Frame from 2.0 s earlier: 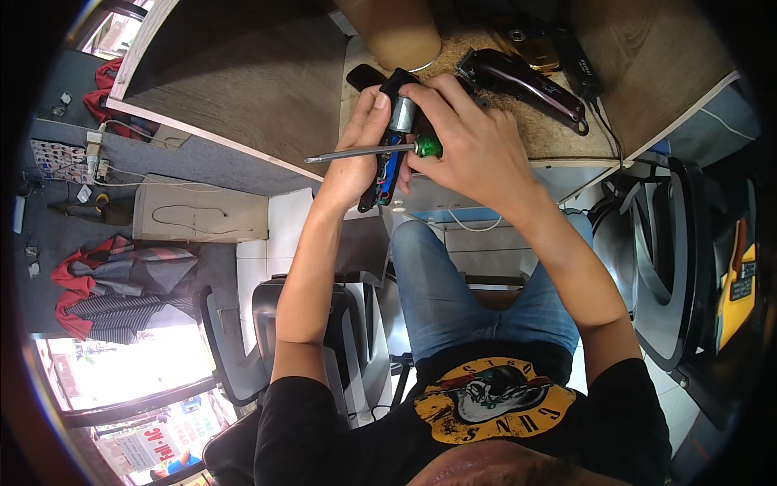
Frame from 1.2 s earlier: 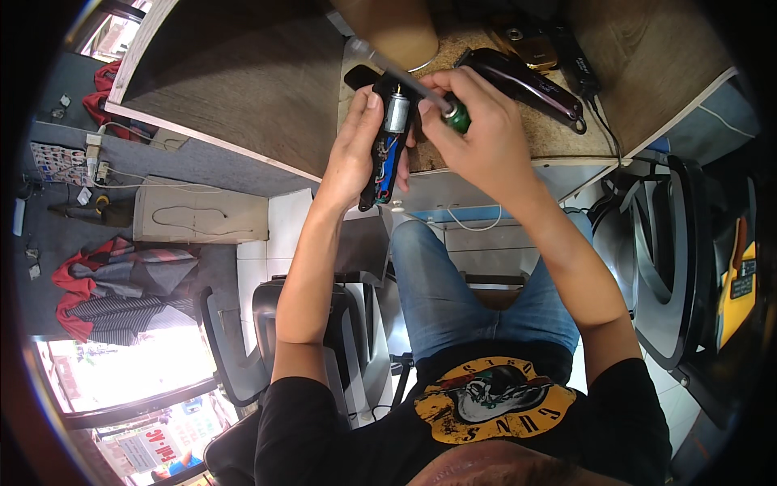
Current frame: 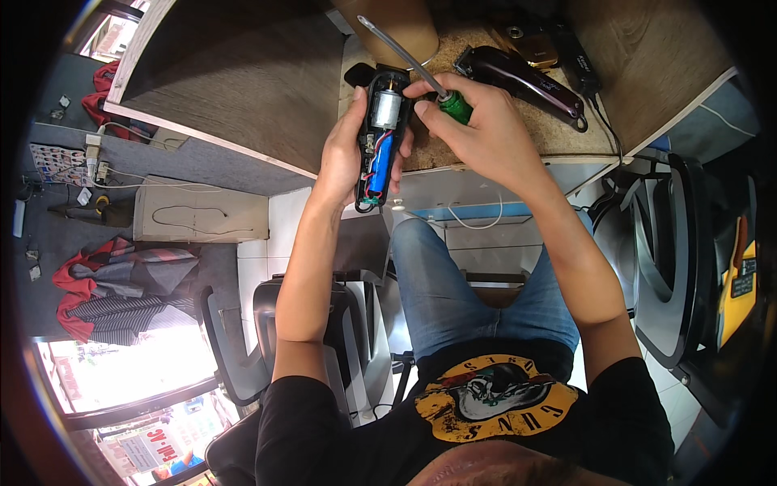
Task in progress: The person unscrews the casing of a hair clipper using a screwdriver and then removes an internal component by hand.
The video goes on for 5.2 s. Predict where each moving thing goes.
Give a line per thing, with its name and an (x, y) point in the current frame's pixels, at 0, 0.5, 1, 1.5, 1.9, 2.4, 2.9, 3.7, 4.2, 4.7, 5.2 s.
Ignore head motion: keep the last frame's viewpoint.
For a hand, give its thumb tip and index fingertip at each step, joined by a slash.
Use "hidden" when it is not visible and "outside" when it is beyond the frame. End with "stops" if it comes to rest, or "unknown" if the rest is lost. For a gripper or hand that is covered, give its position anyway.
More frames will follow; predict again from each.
opened black hair clipper with blue battery: (380, 140) (389, 138) (395, 143) (398, 144) (397, 143) stops
green-handled screwdriver: (429, 79) (423, 84) (414, 84) (414, 79) (415, 80) (413, 79) (409, 85) (408, 85) (400, 88) (412, 80) (408, 81)
small silver motor: (386, 109) (396, 111) (403, 110) (411, 111) (406, 111) stops
left hand: (356, 90)/(404, 123) (369, 96)/(402, 100) (384, 98)/(396, 91) (390, 100)/(402, 90) (383, 97)/(402, 91) (383, 98)/(405, 94) (379, 97)/(403, 94) (378, 95)/(406, 97) (376, 95)/(403, 107) stops
right hand: (421, 109)/(417, 95) (405, 118)/(425, 110) (401, 128)/(424, 123) (415, 121)/(436, 129) (411, 119)/(435, 129) (407, 123)/(427, 131) (407, 124)/(432, 129) (409, 120)/(434, 130) (404, 122)/(428, 131) stops

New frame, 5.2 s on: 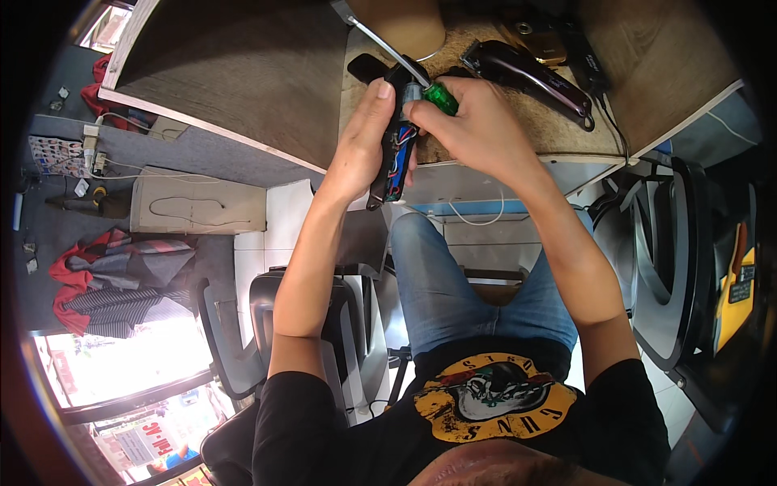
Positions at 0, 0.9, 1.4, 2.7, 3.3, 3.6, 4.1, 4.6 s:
opened black hair clipper with blue battery: (396, 137) (387, 131) stops
left hand: (385, 85)/(410, 105) (364, 81)/(401, 100) (343, 81)/(402, 100) (389, 107)/(389, 84) (404, 107)/(394, 81) (399, 112)/(394, 79) (394, 102)/(393, 82) (398, 104)/(393, 78)
right hand: (412, 111)/(430, 123) (416, 112)/(434, 128) (411, 106)/(423, 111) (418, 84)/(428, 110) (420, 84)/(430, 110) (419, 84)/(428, 108) (419, 88)/(420, 94) (421, 90)/(423, 75)

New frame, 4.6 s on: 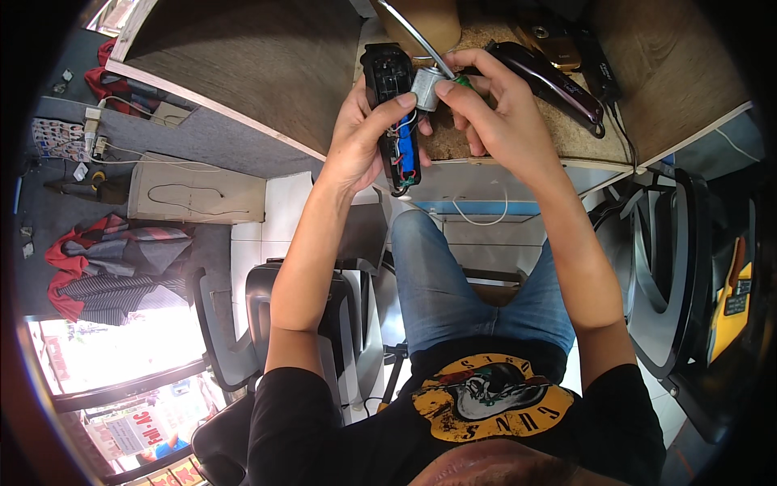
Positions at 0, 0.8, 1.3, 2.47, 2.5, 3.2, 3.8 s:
green-handled screwdriver: (438, 60) (450, 57) (463, 54) stops
small silver motor: (427, 89) (428, 92) (434, 97) (435, 97) (435, 98) (439, 102) (438, 105)
left hand: (412, 98)/(407, 73) (415, 99)/(409, 69) (415, 102)/(410, 63) (423, 105)/(409, 62) (422, 105)/(409, 62) (426, 113)/(407, 58) (426, 117)/(409, 57)
right hand: (438, 86)/(439, 71) (445, 90)/(443, 70) (450, 81)/(446, 77) (441, 77)/(446, 83) (440, 80)/(446, 84) (451, 81)/(447, 79) (450, 90)/(449, 85)

